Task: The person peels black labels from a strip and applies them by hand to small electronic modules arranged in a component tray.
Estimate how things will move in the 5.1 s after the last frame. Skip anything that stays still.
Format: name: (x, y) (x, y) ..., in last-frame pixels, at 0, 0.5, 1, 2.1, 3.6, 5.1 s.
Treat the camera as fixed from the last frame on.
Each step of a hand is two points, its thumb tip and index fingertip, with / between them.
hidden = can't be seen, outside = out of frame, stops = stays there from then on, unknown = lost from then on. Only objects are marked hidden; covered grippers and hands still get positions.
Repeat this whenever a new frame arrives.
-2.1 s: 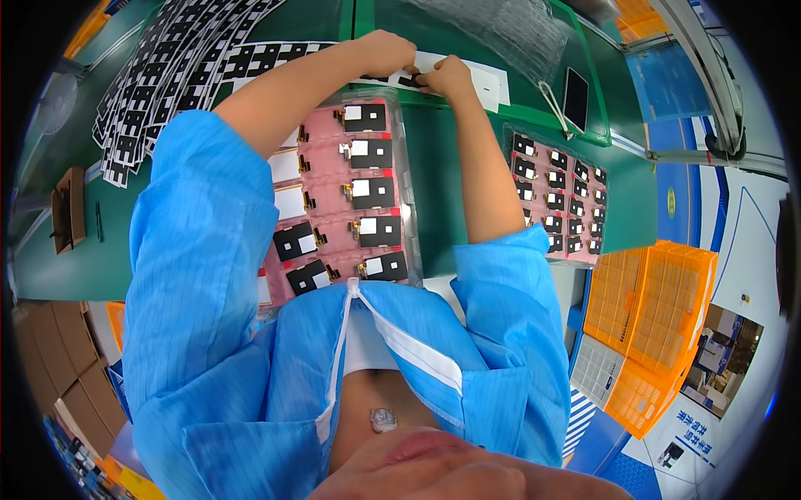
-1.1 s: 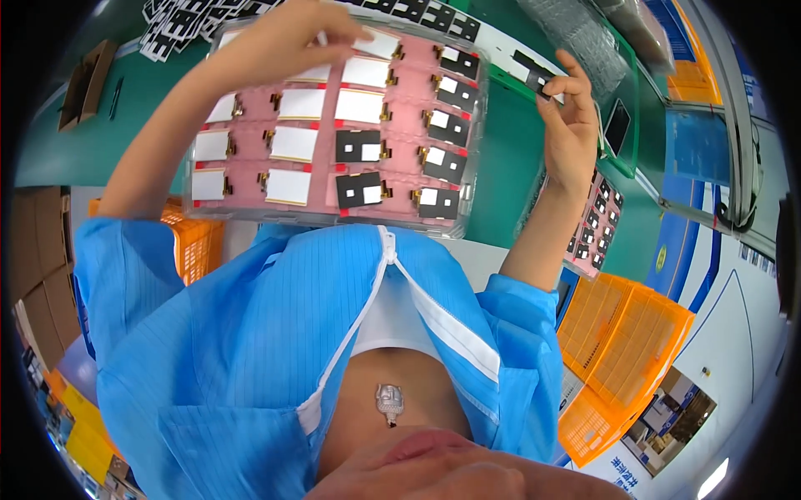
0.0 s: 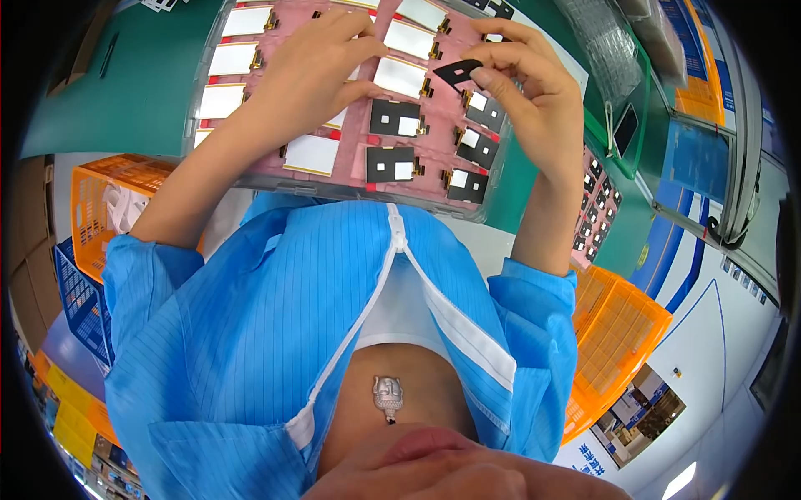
black die-cut label: (458, 72) (418, 76) (405, 77) stops
left hand: (368, 82)/(386, 48) (375, 93)/(393, 54) (371, 98)/(390, 54) (368, 101)/(388, 56) (377, 101)/(389, 55) (477, 16)/outside
right hand: (476, 75)/(469, 54) (442, 67)/(433, 53) (411, 66)/(409, 57) (406, 68)/(410, 64) (406, 80)/(414, 76) (493, 18)/(499, 10)

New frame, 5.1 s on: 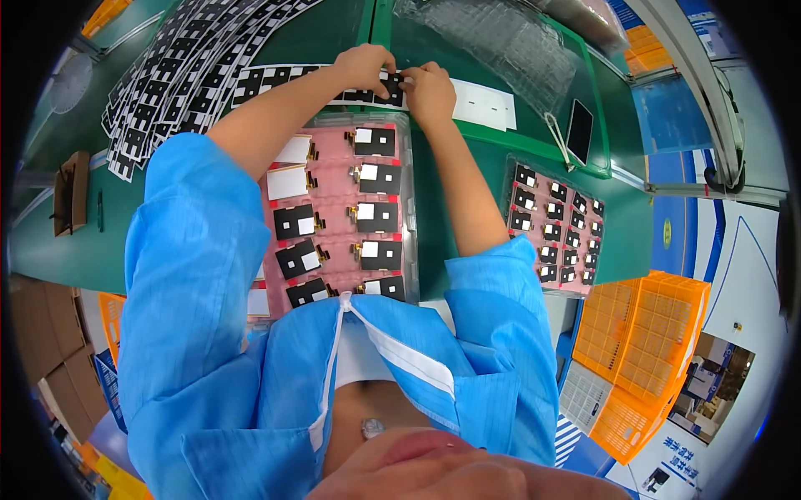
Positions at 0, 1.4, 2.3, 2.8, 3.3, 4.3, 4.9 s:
black die-cut label: (393, 87) (293, 179) stops
left hand: (383, 94)/(389, 69) (277, 192)/(276, 158) (276, 205)/(273, 168) unknown
right hand: (401, 86)/(403, 75) (307, 164)/(313, 152) (292, 171)/(305, 170) (293, 169)/(305, 169) (296, 169)/(304, 163) (364, 71)/(363, 79) (395, 107)/(400, 89)

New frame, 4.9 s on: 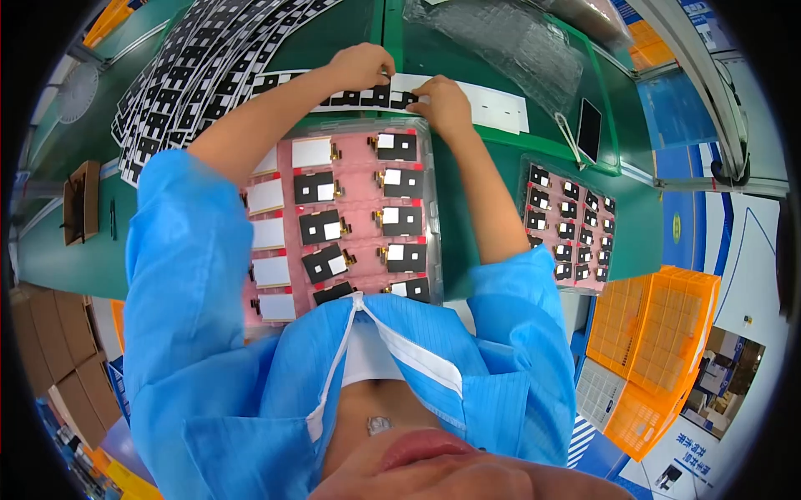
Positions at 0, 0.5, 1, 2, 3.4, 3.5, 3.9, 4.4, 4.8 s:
black die-cut label: (404, 100) (404, 100) (403, 99) (334, 146) (320, 152) stops
left hand: (385, 81)/(385, 75) (401, 87)/(385, 70) (403, 95)/(386, 72) (303, 154)/(303, 134) (303, 164)/(306, 132) stops
right hand: (410, 110)/(414, 93) (410, 108)/(417, 95) (410, 110)/(416, 102) (370, 129)/(374, 108) (321, 134)/(327, 133) stops

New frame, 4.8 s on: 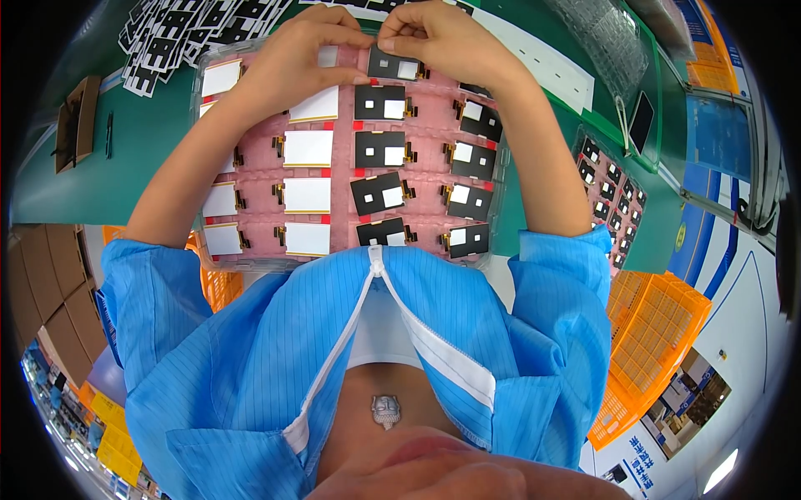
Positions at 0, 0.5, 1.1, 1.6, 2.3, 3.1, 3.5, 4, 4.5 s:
black die-cut label: (454, 15) (454, 15) (454, 15) (454, 15) (454, 15) (450, 17) (553, 18) (589, 173) (566, 167)
large pink component tray: (344, 150) (344, 150) (344, 150) (344, 150) (344, 150) (344, 150) (344, 150) (344, 150) (353, 120)
left hand: (354, 79)/(369, 41) (354, 78)/(367, 40) (359, 75)/(375, 38) (360, 71)/(370, 44) (375, 15)/outside (432, 25)/outside (433, 23)/outside (252, 65)/(266, 13) (199, 153)/(211, 130)
right hand: (384, 48)/(388, 45) (381, 45)/(388, 41) (383, 43)/(402, 29) (418, 76)/(433, 66) (485, 16)/(481, 8) (453, 23)/(462, 16) (531, 6)/(537, 6) (575, 165)/(589, 155) (523, 162)/(553, 155)

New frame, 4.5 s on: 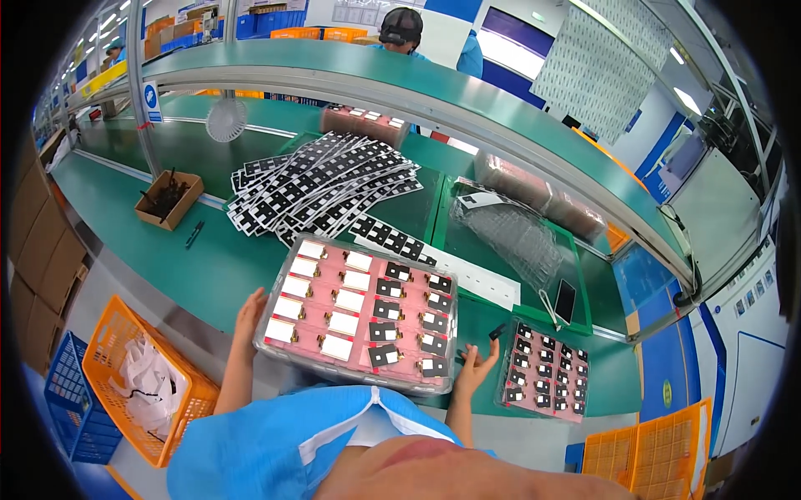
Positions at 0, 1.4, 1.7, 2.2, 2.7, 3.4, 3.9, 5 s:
black die-cut label: (498, 331) (418, 348) (353, 350) (337, 345) stops
left hand: (253, 296)/(262, 289) (308, 349)/(310, 329) (316, 357)/(325, 327) (319, 362)/(330, 330) stops
right hand: (474, 347)/(496, 339) (441, 353)/(445, 347) (376, 354)/(380, 346) (359, 352)/(360, 346) (356, 352)/(358, 346) (353, 350)/(354, 344) (354, 351)/(354, 344) (357, 348)/(363, 335)

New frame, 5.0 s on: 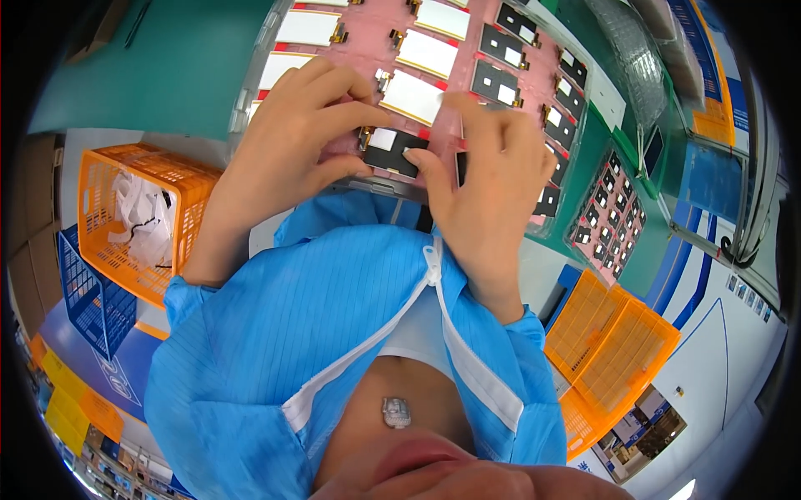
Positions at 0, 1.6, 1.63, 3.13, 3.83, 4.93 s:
black die-cut label: hidden (541, 20) (541, 20) (516, 27) (580, 48) (411, 106)
white label backing strip: (569, 45) (569, 45) (569, 45) (537, 27) (585, 24) (585, 24)
left hand: (357, 171)/(388, 118) (396, 37)/outside (415, 6)/outside (511, 4)/(519, 19) outside (361, 119)/(393, 73)
right hand: (430, 148)/(448, 128) (599, 34)/(591, 28) (582, 28)/(575, 21) (517, 34)/(527, 32) (594, 51)/(595, 49) (437, 106)/(444, 100)

